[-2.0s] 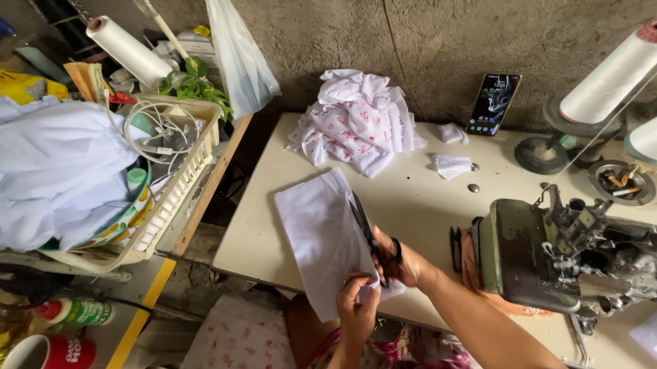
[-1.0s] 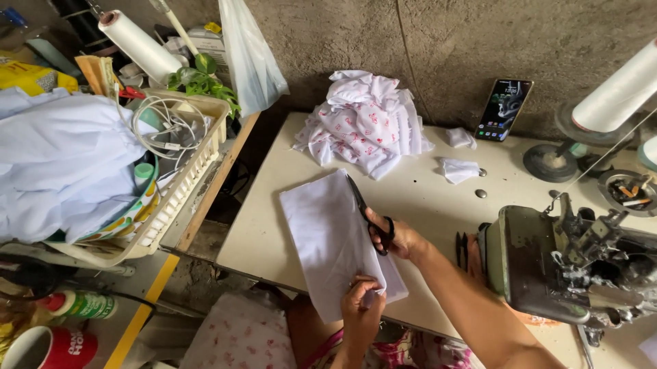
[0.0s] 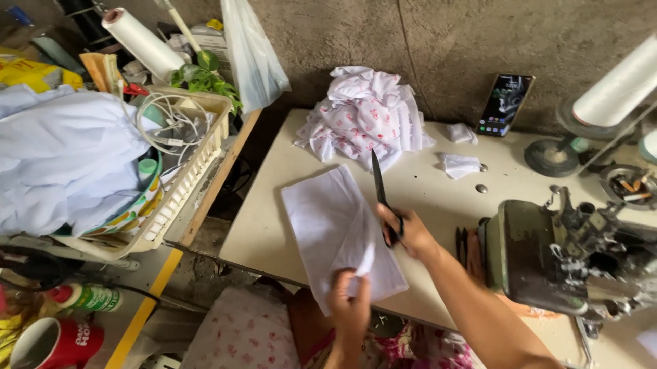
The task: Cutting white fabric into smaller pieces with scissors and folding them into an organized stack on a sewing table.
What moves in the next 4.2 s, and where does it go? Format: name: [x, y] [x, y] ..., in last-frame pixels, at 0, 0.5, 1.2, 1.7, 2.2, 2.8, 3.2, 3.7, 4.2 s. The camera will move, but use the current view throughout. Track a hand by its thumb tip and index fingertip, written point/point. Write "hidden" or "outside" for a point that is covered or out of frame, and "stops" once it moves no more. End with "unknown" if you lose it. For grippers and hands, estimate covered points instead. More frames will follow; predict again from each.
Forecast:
black fabric scissors: [383, 201] [444, 318] [447, 352] [422, 323] [430, 326] [419, 299] [403, 270] [394, 264] [395, 266]
white fabric piece: [332, 234] [339, 240] [344, 238] [344, 242] [342, 239] [339, 238] stops
left hand: [364, 276]/[362, 275] [390, 295]/[388, 281] [394, 285]/[391, 285] [398, 284]/[397, 287] [393, 284]/[396, 282] [393, 286]/[394, 283] [389, 282]/[390, 281] [384, 280]/[383, 277] [385, 283]/[383, 282]
right hand: [377, 206]/[387, 235] [445, 331]/[459, 357] [475, 364]/outside [433, 329]/[423, 361] [437, 334]/[447, 368] [419, 303]/[434, 336] [401, 274]/[417, 303] [402, 259]/[401, 294] [401, 261]/[404, 298]

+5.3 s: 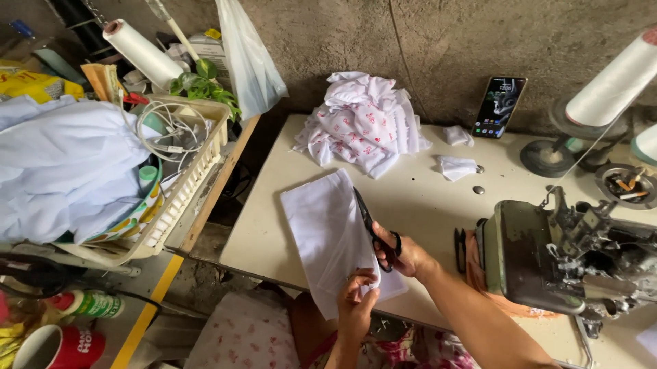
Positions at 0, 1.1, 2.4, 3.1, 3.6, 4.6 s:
black fabric scissors: [372, 230] [365, 220] [392, 226] [455, 354] [445, 350] [426, 329]
left hand: [376, 289]/[374, 289] [373, 292]/[368, 292] [330, 281]/[327, 277] [395, 292]/[391, 289] [389, 282]/[386, 284] [391, 286]/[388, 286]
right hand: [374, 223]/[381, 248] [371, 212]/[374, 239] [393, 230]/[406, 269] outside [476, 363]/outside [451, 333]/outside

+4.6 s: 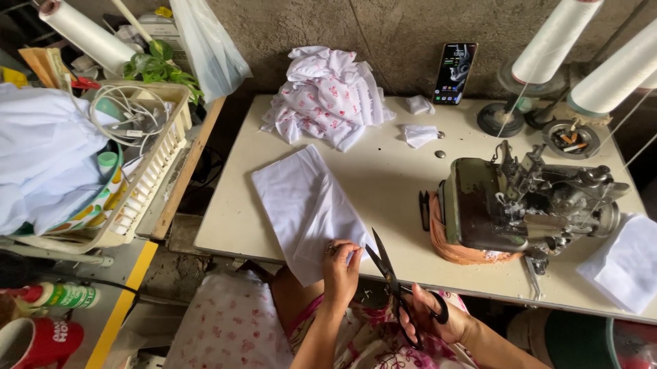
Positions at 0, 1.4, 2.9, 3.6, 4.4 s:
black fabric scissors: [394, 284] [391, 279] [352, 217] [337, 192] [326, 172]
left hand: [361, 249]/[358, 249] [359, 246]/[363, 239] [345, 248]/[348, 245] [343, 250]/[347, 247] [341, 254]/[344, 248]
right hand: [415, 284]/[407, 321] [399, 278]/[408, 319] [361, 207]/[359, 241] [338, 185]/[347, 210] [327, 156]/[333, 186]

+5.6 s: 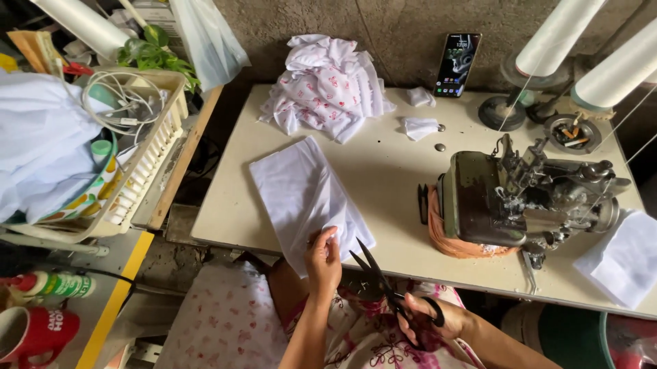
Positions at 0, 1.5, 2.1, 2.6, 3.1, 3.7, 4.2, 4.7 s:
black fabric scissors: [390, 293] [380, 256] [367, 241] [357, 220] [343, 197] [333, 180] [327, 165] [351, 163]
left hand: [334, 239]/[336, 229] [355, 245]/[353, 241] [353, 244]/[349, 242] [342, 246]/[342, 248] [334, 249]/[335, 244] [333, 252]/[331, 252] stops
right hand: [408, 296]/[406, 329] [389, 254]/[390, 293] [374, 236]/[373, 277] [365, 214]/[361, 249] [351, 185]/[348, 221] [337, 168]/[341, 195] [328, 154]/[333, 171] [333, 176]/[357, 183]

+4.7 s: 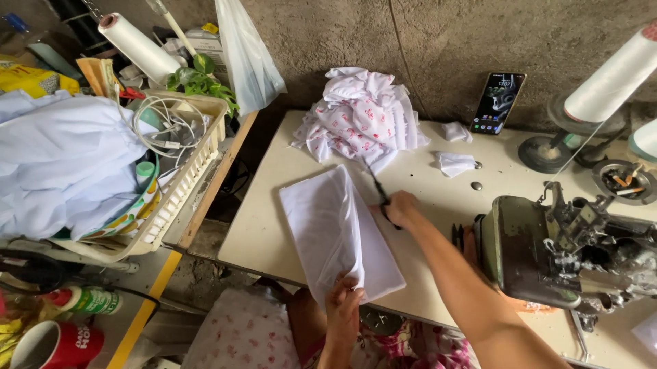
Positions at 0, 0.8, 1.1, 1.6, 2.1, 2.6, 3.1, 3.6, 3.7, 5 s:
black fabric scissors: [383, 197] [413, 203] stops
white fabric piece: [325, 234] [329, 229] [329, 227] [337, 233] [336, 234] [336, 236] [339, 238] [325, 197] [330, 194] [366, 252]
left hand: [360, 290]/[357, 289] [356, 279]/[348, 262] [342, 274]/[332, 277] [390, 297]/[374, 265] [381, 284]/[379, 279] [391, 294]/[389, 272] [363, 290]/[359, 270] [281, 224]/[277, 213] [283, 220]/[284, 209] [331, 245]/[324, 248]
right hand: [364, 209]/[388, 217] [378, 269]/[377, 262] [389, 278]/[394, 259] [397, 283]/[394, 258] [401, 280]/[397, 252] [401, 280]/[396, 256] [389, 263]/[379, 262] [364, 179]/[356, 165] [373, 179]/[365, 166] [387, 221]/[395, 214]

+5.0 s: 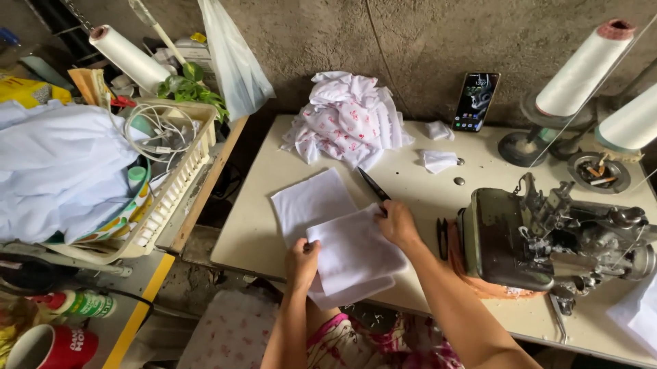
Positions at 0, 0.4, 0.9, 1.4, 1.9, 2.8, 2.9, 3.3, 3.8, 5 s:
white fabric piece: [354, 248] [359, 248] [355, 247] [351, 250] [352, 247] [352, 254] [353, 256] [356, 259] [334, 247] [331, 247]
left hand: [320, 242]/[313, 245] [320, 248]/[323, 242] [319, 240]/[313, 240] [333, 277]/[311, 251] [358, 250]/[344, 227] [368, 229]/[359, 211] [368, 229]/[362, 216] [334, 242]/[349, 229] [313, 239]/[301, 232] [306, 274]/[303, 269]
right hand: [374, 217]/[382, 210] [378, 223]/[380, 213] [375, 213]/[383, 204] [337, 253]/[341, 216] [355, 245]/[362, 215] [379, 259]/[402, 221] [378, 258]/[403, 221] [386, 258]/[393, 249] [350, 192]/[354, 174] [368, 237]/[374, 246]

